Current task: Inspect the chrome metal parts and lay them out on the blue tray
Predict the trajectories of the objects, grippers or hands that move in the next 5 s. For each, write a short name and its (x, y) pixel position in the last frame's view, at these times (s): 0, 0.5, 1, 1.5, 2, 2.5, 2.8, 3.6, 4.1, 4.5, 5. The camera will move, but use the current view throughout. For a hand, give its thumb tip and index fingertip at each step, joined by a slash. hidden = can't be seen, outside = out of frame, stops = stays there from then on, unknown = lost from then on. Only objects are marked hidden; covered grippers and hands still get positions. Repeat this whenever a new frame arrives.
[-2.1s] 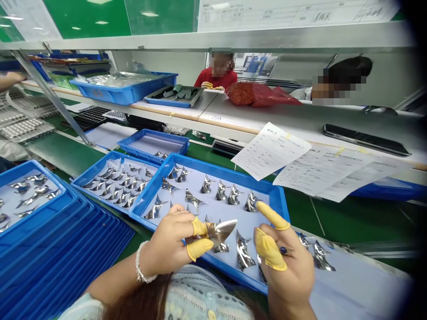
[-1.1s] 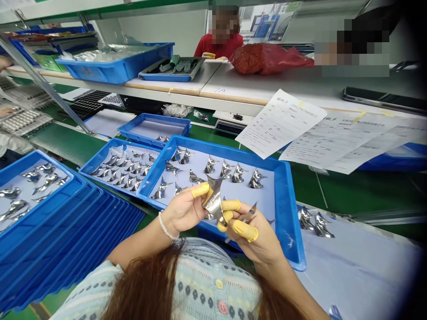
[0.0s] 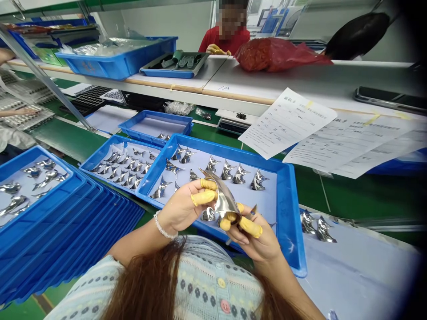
curved chrome metal part: (224, 201) (228, 197) (240, 200) (257, 199) (256, 201) (261, 201) stops
curved chrome metal part: (194, 176) (194, 176) (194, 176) (194, 176) (194, 176) (194, 176) (192, 177) (139, 163) (117, 160) (115, 161) (123, 161)
thin metal hand tool: (251, 214) (253, 215) (280, 215) hidden hidden hidden hidden (185, 174) (172, 180) (170, 182) (174, 185)
left hand: (216, 195)/(215, 192) (220, 194)/(215, 199) (222, 202)/(226, 197) (212, 206)/(215, 201) (211, 203)/(213, 199) (198, 202)/(202, 199) (177, 186)/(182, 183) (159, 185)/(166, 183) (146, 182)/(154, 183) (147, 185)/(152, 183) (149, 184)/(155, 181)
right hand: (241, 217)/(234, 219) (238, 222)/(234, 221) (258, 215)/(253, 217) (272, 214)/(267, 214) (268, 207)/(266, 206) (210, 187)/(210, 182) (208, 181)/(208, 180) (168, 176)/(174, 181) (152, 184)/(157, 184) (151, 187)/(155, 187) (157, 182)/(162, 188)

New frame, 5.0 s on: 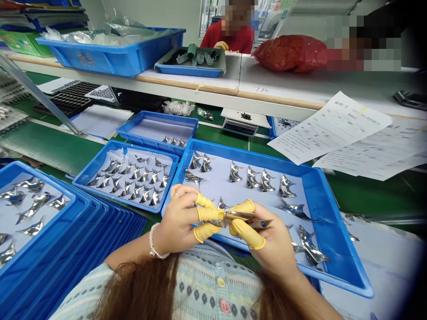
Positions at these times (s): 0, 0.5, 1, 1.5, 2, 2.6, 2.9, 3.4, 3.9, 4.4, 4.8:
curved chrome metal part: (230, 218) (226, 222) (225, 231) (225, 231) (225, 228) (224, 228) (225, 220) (217, 221) (211, 206) (215, 193) (224, 193)
thin metal hand tool: (258, 224) hidden hidden hidden hidden hidden hidden (251, 200) (249, 214) (241, 206) (244, 207)
left hand: (220, 226)/(221, 216) (214, 218)/(212, 217) (217, 222)/(217, 225) (216, 220)/(218, 225) (218, 218)/(220, 222) (214, 218)/(216, 220) (217, 232)/(211, 228) (215, 213)/(207, 217) (207, 187)/(207, 196) (205, 185)/(208, 191) (216, 201)/(219, 193)
right hand: (229, 220)/(230, 224) (265, 243)/(223, 223) (248, 270)/(229, 235) (242, 267)/(234, 236) (242, 267)/(235, 242) (238, 265)/(234, 246) (243, 217)/(247, 233) (237, 198)/(235, 215) (228, 221)/(222, 225) (230, 213)/(228, 219) (236, 218)/(230, 217)

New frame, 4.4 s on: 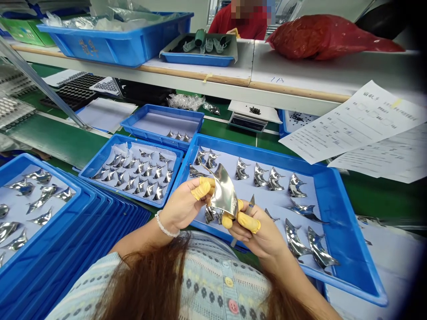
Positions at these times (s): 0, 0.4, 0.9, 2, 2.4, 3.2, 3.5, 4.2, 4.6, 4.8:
curved chrome metal part: (223, 193) (232, 195) (233, 197) (259, 196) (263, 196) stops
curved chrome metal part: (196, 172) (196, 172) (196, 172) (210, 173) (243, 193) (265, 217) (247, 211) (247, 211) (245, 202) (244, 198)
thin metal hand tool: (250, 206) (254, 208) (267, 215) hidden hidden (296, 245) (291, 224) (288, 220) (250, 248) (247, 247)
left hand: (212, 183)/(215, 190) (224, 202)/(227, 193) (223, 193)/(225, 187) (207, 176)/(208, 176) (236, 179)/(238, 194) (243, 227)/(240, 221) (237, 209)/(225, 211) (235, 191)/(233, 203) (229, 183)/(227, 194) (229, 186)/(227, 190)
right hand: (238, 214)/(235, 219) (245, 220)/(237, 217) (249, 221)/(243, 215) (260, 198)/(254, 195) (240, 202)/(238, 204) (255, 226)/(251, 219) (270, 218)/(249, 216) (266, 234)/(255, 230) (266, 221)/(256, 214) (261, 216)/(251, 216)

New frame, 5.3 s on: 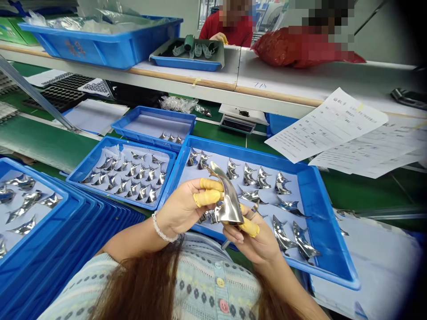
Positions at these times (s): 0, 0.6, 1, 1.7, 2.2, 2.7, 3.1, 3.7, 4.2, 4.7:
curved chrome metal part: (228, 197) (230, 199) (228, 200) (231, 199) (222, 180) (209, 182) (205, 181) stops
curved chrome metal part: (282, 184) (282, 184) (282, 184) (282, 184) (282, 184) (282, 184) (282, 184) (322, 207) (340, 230) (369, 247)
thin metal hand tool: (252, 212) (263, 222) (260, 221) (264, 210) (298, 205) (324, 211) (349, 216) (394, 227) (420, 245) outside
left hand: (222, 194)/(218, 193) (222, 196)/(216, 200) (221, 195)/(214, 199) (230, 198)/(221, 201) (213, 188)/(212, 187) (205, 181)/(205, 182) (253, 204)/(246, 203) (341, 211)/(323, 204) (373, 241)/(339, 235) (417, 265)/(360, 252)
right hand: (241, 218)/(236, 219) (235, 231)/(236, 233) (240, 227)/(238, 233) (243, 198)/(246, 220) (282, 195)/(268, 196) (311, 201)/(308, 203) (279, 188)/(281, 189) (383, 225)/(355, 233) (392, 250)/(361, 237) (391, 272)/(380, 272)

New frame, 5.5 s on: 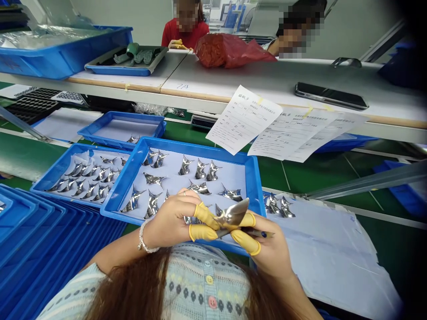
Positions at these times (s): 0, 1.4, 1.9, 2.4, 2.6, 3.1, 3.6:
curved chrome metal part: (232, 215) hidden hidden (240, 216) (238, 217) (226, 205) (221, 202)
thin metal hand tool: (258, 234) hidden hidden hidden (273, 240) (255, 222) (240, 222)

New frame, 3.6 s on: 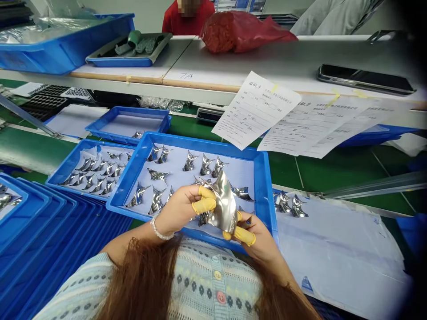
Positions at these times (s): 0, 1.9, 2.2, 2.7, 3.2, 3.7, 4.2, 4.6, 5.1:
curved chrome metal part: (225, 202) (237, 177) stops
curved chrome metal part: (218, 166) (218, 166) (218, 161) (203, 193) (210, 209) (210, 217) (211, 208) (211, 200) (208, 202)
thin metal hand tool: (246, 223) hidden hidden (238, 208) (244, 230) (248, 232) (251, 217) (218, 243) (233, 215)
left hand: (217, 203)/(212, 207) (190, 206)/(196, 202) (191, 205)/(196, 201) (187, 194)/(190, 196) (198, 217)/(196, 217) (201, 206)/(195, 213) (201, 200)/(199, 208) (198, 197)/(193, 203) (198, 205)/(194, 206)

